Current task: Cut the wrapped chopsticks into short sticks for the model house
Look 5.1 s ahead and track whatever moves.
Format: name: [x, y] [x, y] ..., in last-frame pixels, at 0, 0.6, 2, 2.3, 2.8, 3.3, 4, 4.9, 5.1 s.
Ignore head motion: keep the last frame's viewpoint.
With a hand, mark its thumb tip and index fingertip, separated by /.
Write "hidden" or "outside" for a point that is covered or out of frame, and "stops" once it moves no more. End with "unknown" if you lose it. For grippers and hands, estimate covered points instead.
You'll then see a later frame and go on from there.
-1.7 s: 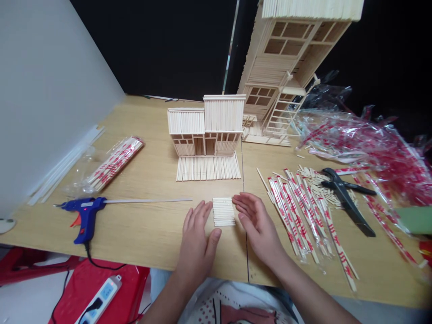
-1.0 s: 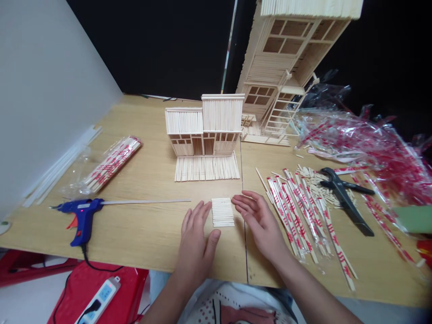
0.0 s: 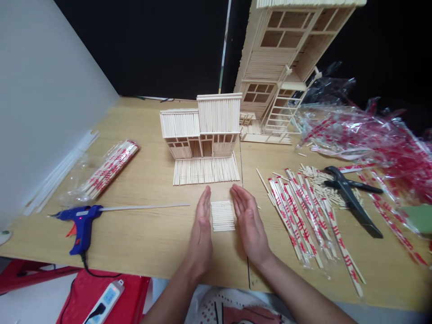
left hand: [201, 214]/[207, 189] [207, 214]/[210, 190] [205, 215]/[210, 193] [206, 217]/[210, 195] [206, 228]/[210, 200] [204, 234]/[206, 204] unknown
right hand: [249, 209]/[238, 189] [245, 208]/[234, 190] [251, 211]/[239, 197] [251, 214]/[239, 199] [252, 221]/[241, 206] [255, 229]/[245, 212] [251, 234]/[243, 216] [251, 230]/[242, 213] [252, 229]/[243, 212]

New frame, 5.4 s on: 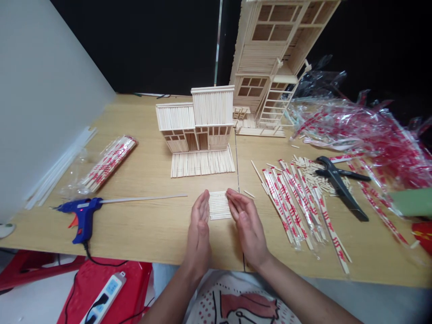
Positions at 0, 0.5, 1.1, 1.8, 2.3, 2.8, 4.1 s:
small square panel of short wooden sticks: [219, 205] [219, 205] [220, 206] [219, 208] [217, 214] stops
left hand: [201, 217]/[204, 194] [203, 228]/[205, 201] [204, 232]/[204, 204] [202, 231]/[203, 205] [201, 230]/[202, 205] [198, 230]/[202, 205] [202, 210]/[200, 194]
right hand: [243, 211]/[235, 197] [243, 219]/[235, 203] [243, 224]/[237, 206] [245, 222]/[238, 206] [245, 221]/[238, 206] [250, 216]/[241, 203] [232, 194]/[222, 183]

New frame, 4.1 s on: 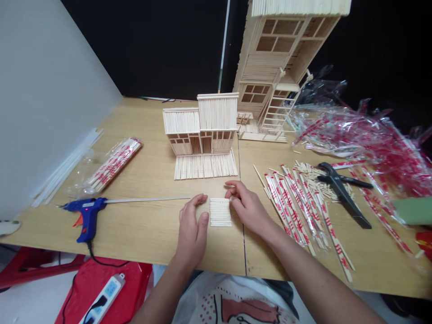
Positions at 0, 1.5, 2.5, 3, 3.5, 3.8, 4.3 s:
small square panel of short wooden sticks: [220, 212] [220, 212] [206, 253] [210, 275] [220, 321] outside outside
left hand: [205, 212]/[203, 196] [198, 212]/[198, 198] [185, 240]/[188, 221] [206, 292]/[217, 282] [205, 271]/[230, 264] [207, 273]/[232, 262] [207, 277]/[235, 271]
right hand: [235, 197]/[225, 186] [231, 200]/[229, 202] [206, 248]/[207, 212] [212, 275]/[211, 225] [224, 282]/[211, 253] [232, 304]/[216, 275] [237, 302]/[229, 257]

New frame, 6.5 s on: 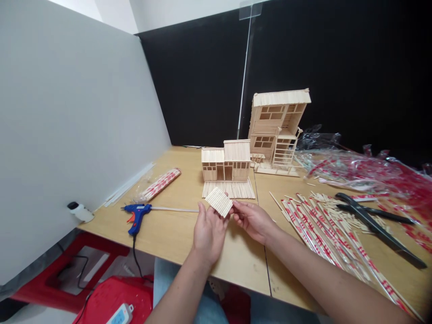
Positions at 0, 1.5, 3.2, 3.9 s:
small square panel of short wooden sticks: [219, 202] [201, 190] [192, 184] [195, 183]
left hand: [202, 200]/[224, 194] [182, 183]/[200, 178] [171, 180]/[189, 174] [177, 175]/[194, 173]
right hand: [230, 202]/[230, 207] [224, 187]/[224, 195] unknown

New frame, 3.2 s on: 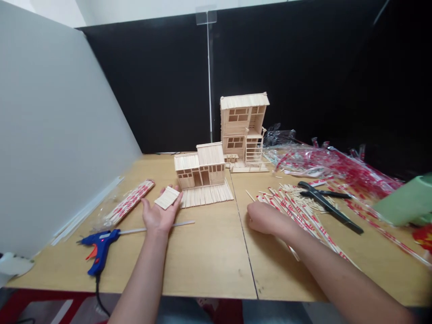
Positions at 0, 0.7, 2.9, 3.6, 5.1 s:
small square panel of short wooden sticks: [167, 198] [170, 196] [164, 200] [170, 196] [176, 198]
left hand: [140, 197]/[162, 188] [146, 192]/[168, 185] [142, 196]/[161, 189] [151, 194]/[164, 184] [154, 191]/[170, 185]

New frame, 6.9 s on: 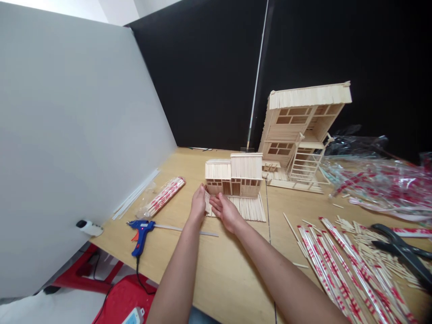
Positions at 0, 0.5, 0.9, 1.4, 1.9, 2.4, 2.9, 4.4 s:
right hand: [219, 194]/[214, 192] [218, 193]/[214, 194] [218, 196]/[217, 194] [219, 196]/[217, 194] [219, 196]/[213, 190] [215, 201]/[208, 191] stops

